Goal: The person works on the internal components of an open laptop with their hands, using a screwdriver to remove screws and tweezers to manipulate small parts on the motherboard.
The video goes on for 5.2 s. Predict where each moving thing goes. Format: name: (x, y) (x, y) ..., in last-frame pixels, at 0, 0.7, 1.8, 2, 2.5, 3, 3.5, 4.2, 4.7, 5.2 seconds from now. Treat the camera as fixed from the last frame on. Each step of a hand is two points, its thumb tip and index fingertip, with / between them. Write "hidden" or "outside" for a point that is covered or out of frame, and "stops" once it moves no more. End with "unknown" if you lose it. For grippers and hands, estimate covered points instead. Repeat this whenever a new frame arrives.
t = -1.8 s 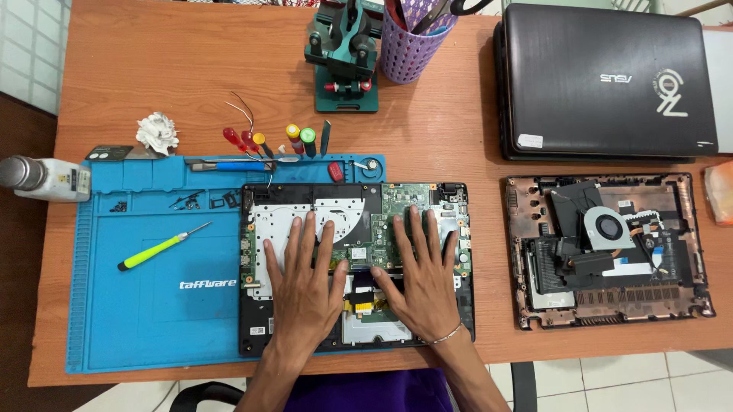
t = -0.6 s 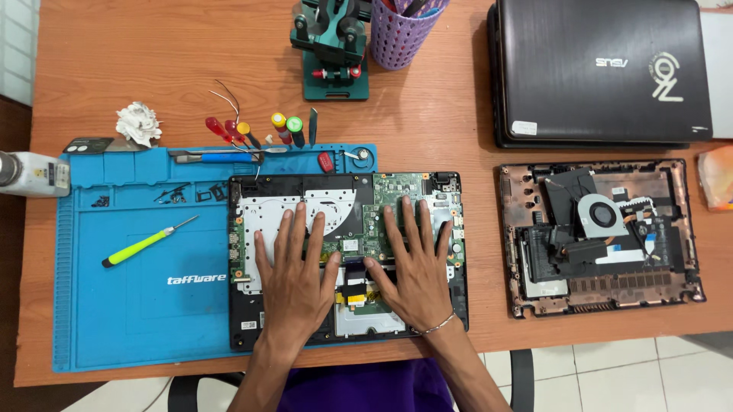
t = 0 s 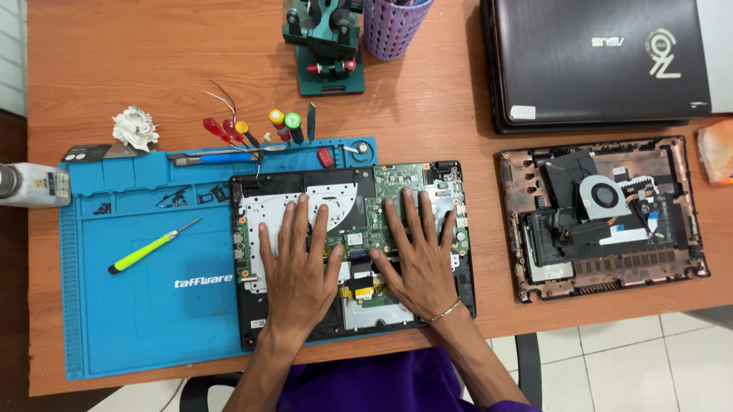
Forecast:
neon green screwdriver: (152, 246) (152, 246) (152, 246) (152, 246) (152, 246) (147, 238) (155, 238) (183, 198) (198, 185) (199, 178)
left hand: (341, 248)/(323, 208) (312, 248)/(301, 214) (246, 257)/(228, 224) (250, 256)/(233, 225) (236, 253)/(230, 231) (159, 250)/(139, 230) (148, 248)/(144, 241) (179, 202)/(171, 202) (193, 187)/(184, 194) (192, 180)/(180, 187)
right hand: (371, 251)/(391, 199) (390, 243)/(410, 193) (467, 225)/(477, 183) (463, 223)/(475, 183) (451, 220)/(467, 183) (330, 248)/(319, 213) (303, 245)/(290, 206) (285, 225)/(265, 186) (272, 227)/(257, 186) (268, 223)/(253, 182)

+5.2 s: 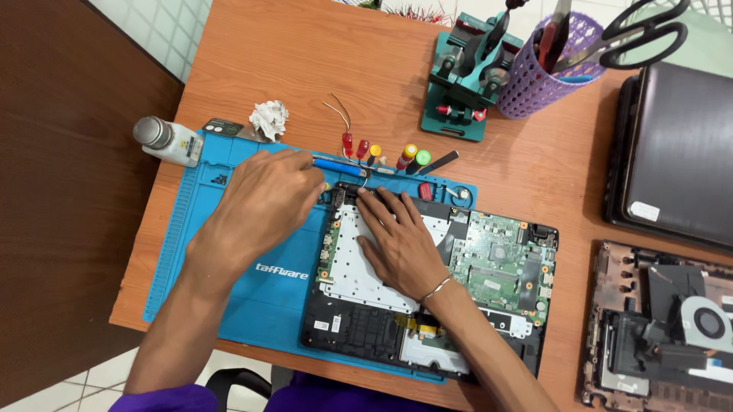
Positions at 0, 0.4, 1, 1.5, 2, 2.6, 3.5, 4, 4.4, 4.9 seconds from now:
left hand: (321, 188)/(309, 191) (320, 188)/(310, 188) (321, 183)/(309, 187) (346, 188)/(336, 189) (356, 189)/(350, 189) (352, 190)/(351, 193) (355, 192)/(356, 185) (349, 183)/(344, 183) (336, 183)/(331, 185) (345, 179)/(342, 178)
right hand: (361, 241)/(360, 200) (361, 241)/(361, 201) (360, 240)/(360, 201) (359, 238)/(356, 198) (358, 239)/(353, 206) (358, 242)/(355, 210) (357, 243)/(356, 217) (358, 240)/(350, 201) stops

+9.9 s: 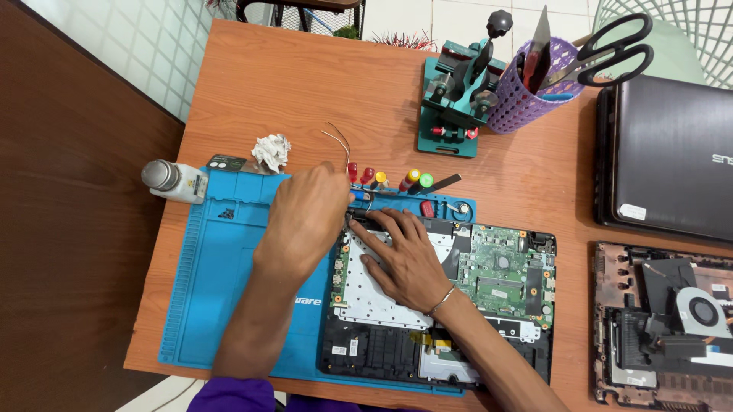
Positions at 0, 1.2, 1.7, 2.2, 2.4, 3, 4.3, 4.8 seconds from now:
left hand: (346, 196)/(333, 198) (329, 198)/(333, 188) (328, 196)/(332, 188) (334, 197)/(333, 190) (347, 201)/(331, 195) (332, 199)/(330, 196) (309, 226)/(303, 223) (306, 226)/(299, 227)
right hand: (365, 260)/(353, 223) (364, 259)/(354, 223) (365, 259)/(355, 222) (364, 259)/(354, 222) (364, 258)/(354, 221) (364, 258)/(354, 222) (361, 260)/(356, 225) (358, 239)/(359, 218)

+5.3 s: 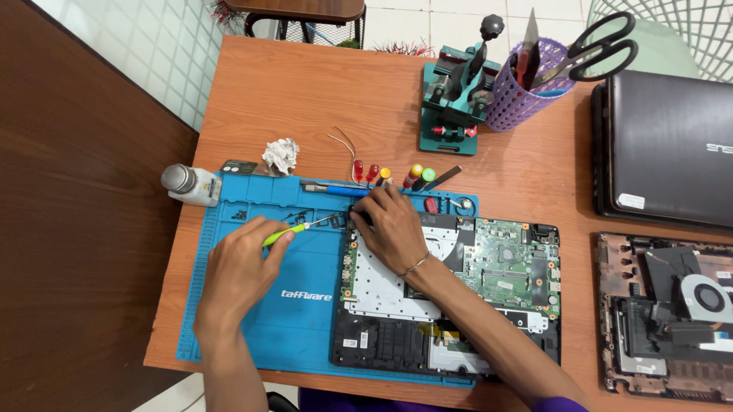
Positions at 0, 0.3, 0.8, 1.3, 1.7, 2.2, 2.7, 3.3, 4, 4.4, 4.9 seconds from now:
neon green screwdriver: (289, 232) (283, 236) (231, 250) (193, 275) (208, 282) (295, 279) (311, 277) (318, 277) stops
left hand: (290, 236)/(286, 231) (284, 239)/(283, 236) (231, 252)/(229, 254) (191, 278)/(195, 278) (208, 285)/(210, 284) (299, 283)/(292, 278) (316, 282)/(307, 278) (335, 286)/(330, 273) (353, 282)/(339, 267) (358, 285)/(340, 264) (457, 297)/(454, 279)
right hand: (354, 216)/(361, 210) (356, 217)/(358, 211) (324, 226)/(328, 220) (243, 224)/(242, 219) (265, 231)/(260, 224) (372, 269)/(370, 253) (466, 285)/(480, 257) (563, 300)/(571, 273) (569, 314)/(587, 289) stops

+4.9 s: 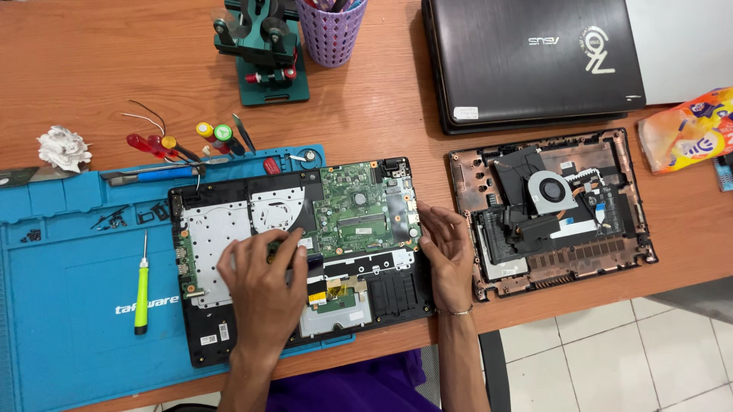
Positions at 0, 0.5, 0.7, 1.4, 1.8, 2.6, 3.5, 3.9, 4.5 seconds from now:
left hand: (302, 252)/(298, 234) (308, 243)/(309, 227) (315, 227)/(315, 208) (362, 178)/(372, 163) (366, 175)/(378, 163) (368, 170)/(383, 165) (356, 170)/(384, 164) (351, 174)/(380, 168) (366, 168)/(385, 164)
right hand: (420, 239)/(433, 209) (417, 233)/(425, 207) (405, 210)/(409, 185) (385, 182)/(391, 158) (389, 182)/(396, 147) (393, 180)/(399, 135) stops

